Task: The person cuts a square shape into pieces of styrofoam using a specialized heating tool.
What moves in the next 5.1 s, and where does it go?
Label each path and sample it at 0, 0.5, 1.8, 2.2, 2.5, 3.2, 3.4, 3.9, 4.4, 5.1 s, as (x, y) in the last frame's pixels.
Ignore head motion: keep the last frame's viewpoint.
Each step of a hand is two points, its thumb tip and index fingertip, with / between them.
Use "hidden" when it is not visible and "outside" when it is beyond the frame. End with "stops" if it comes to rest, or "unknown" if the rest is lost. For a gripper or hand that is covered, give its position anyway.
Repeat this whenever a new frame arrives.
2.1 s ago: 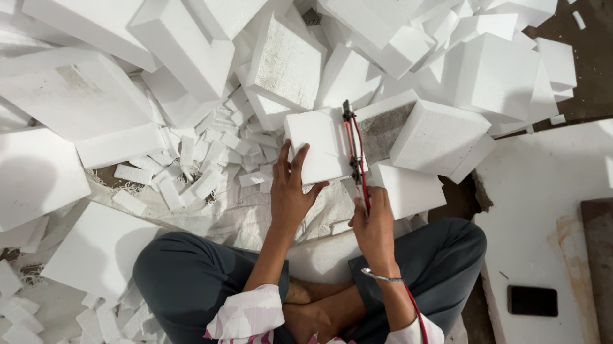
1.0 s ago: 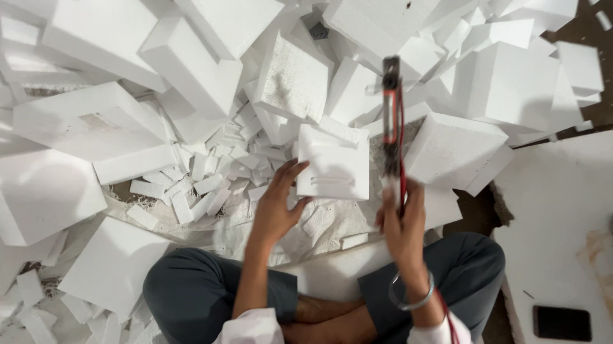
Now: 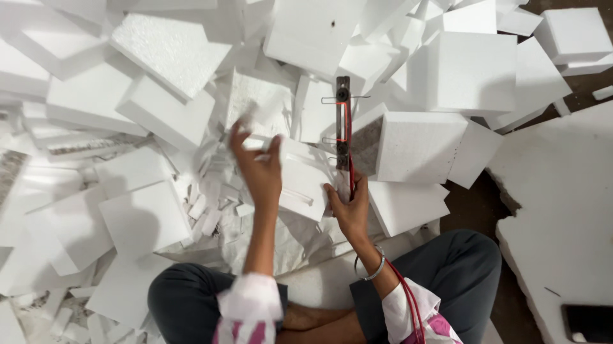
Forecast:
hot wire cutter with red cable: (343, 129) (342, 140) (293, 180) (279, 194) (318, 156) (356, 136) (358, 142) (341, 149) (354, 139) (361, 139)
square white styrofoam block: (299, 182) (276, 181) (273, 182) (276, 181) (273, 182) (48, 316) outside outside outside hidden
square white styrofoam block: (146, 220) (146, 220) (146, 220) (146, 220) (146, 220) (146, 220) (146, 220) (187, 201) (295, 197) (296, 195)
left hand: (283, 148)/(254, 131) (286, 219)/(283, 193) (288, 225)/(255, 183) (288, 224)/(250, 182) (291, 226)/(248, 184) (100, 273)/(69, 248) (122, 242)/(74, 248) (170, 226)/(155, 209) (287, 225)/(255, 191) (300, 233)/(273, 198)
right hand: (327, 185)/(344, 172) (354, 194)/(358, 181) (318, 228)/(321, 218) (306, 239)/(307, 227) (336, 217)/(338, 207) (352, 192)/(358, 187) (343, 193)/(358, 191) (325, 205)/(347, 196) (336, 196)/(352, 193) (340, 192)/(356, 190)

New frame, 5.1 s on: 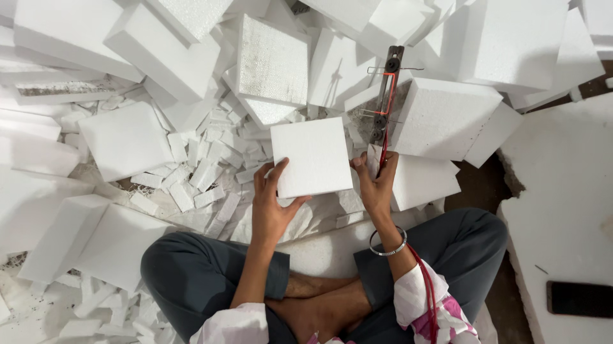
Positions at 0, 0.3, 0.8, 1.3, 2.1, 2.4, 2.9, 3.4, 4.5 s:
hot wire cutter with red cable: (386, 103) (382, 105) (394, 98) (333, 153) (319, 161) (301, 166) (321, 154) (371, 93) (345, 154)
square white styrofoam block: (311, 158) (313, 163) (303, 165) (282, 162) (285, 165) (283, 164) (287, 162) (309, 162) (303, 163)
left hand: (312, 198)/(288, 160) (314, 199)/(287, 160) (316, 198)/(285, 161) (311, 193)/(279, 160) (310, 197)/(273, 155) (308, 197)/(270, 156) (304, 199)/(275, 157) (272, 188)/(264, 166) (310, 206)/(276, 151)
right hand: (357, 159)/(373, 158) (362, 157)/(371, 159) (379, 163)/(385, 166) (343, 213)/(351, 202) (328, 218)/(337, 206) (312, 224)/(320, 210) (332, 227)/(338, 207) (355, 153)/(375, 151) (365, 205)/(370, 193)

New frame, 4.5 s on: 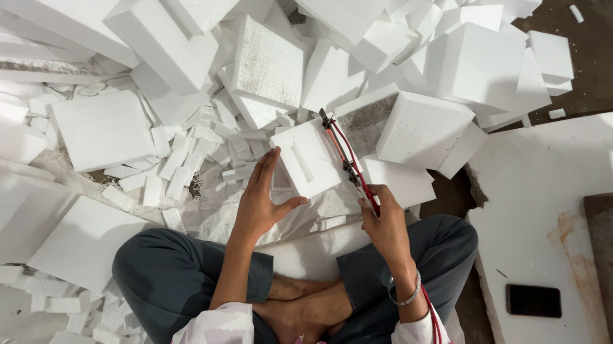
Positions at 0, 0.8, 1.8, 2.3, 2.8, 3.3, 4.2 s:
hot wire cutter with red cable: (343, 155) (309, 168) (388, 107) (341, 117) (362, 113) (368, 116) (365, 126)
square white styrofoam block: (312, 158) (317, 157) outside outside hidden hidden hidden
square white styrofoam block: (29, 215) (29, 215) (29, 215) outside (291, 143) (308, 156) (300, 155)
left hand: (309, 204)/(276, 149) (310, 204)/(277, 151) (13, 247)/outside (9, 236)/outside (258, 161)/(234, 142) (303, 196)/(285, 154) (306, 192)/(277, 159)
right hand: (361, 203)/(365, 192) (333, 220)/(338, 208) (375, 158)/(379, 159) (341, 167)/(350, 173) (337, 167)/(358, 161) (347, 170)/(363, 168) (352, 170)/(359, 174)

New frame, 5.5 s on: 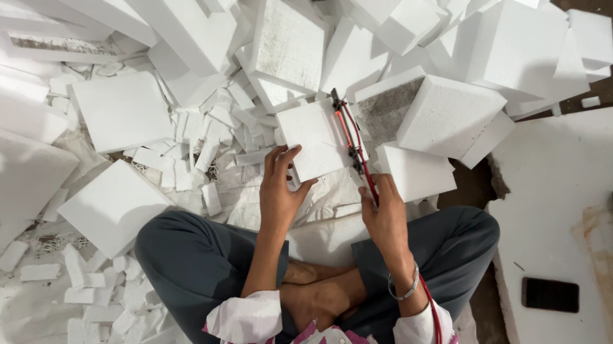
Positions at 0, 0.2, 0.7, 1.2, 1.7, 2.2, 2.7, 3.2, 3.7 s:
hot wire cutter with red cable: (350, 137) (336, 136) (310, 144) (402, 69) (368, 73) (362, 110) (339, 120) stops
square white styrofoam block: (321, 139) (320, 136) (321, 135) (327, 142) (312, 145) (309, 128) stops
thin styrofoam strip: hidden hidden (328, 154) (328, 154) (253, 140) hidden hidden hidden hidden
left hand: (317, 178)/(298, 145) (316, 178)/(297, 144) (318, 179)/(295, 144) (298, 181)/(296, 146) (266, 173)/(245, 155) (307, 175)/(289, 143) stops
right hand: (361, 187)/(369, 179) (349, 190)/(357, 183) (333, 200)/(338, 193) (380, 143)/(396, 138) (349, 144)/(369, 132) (373, 165)/(375, 157) (360, 170)/(364, 160) (359, 173)/(365, 163) (361, 176)/(367, 167)

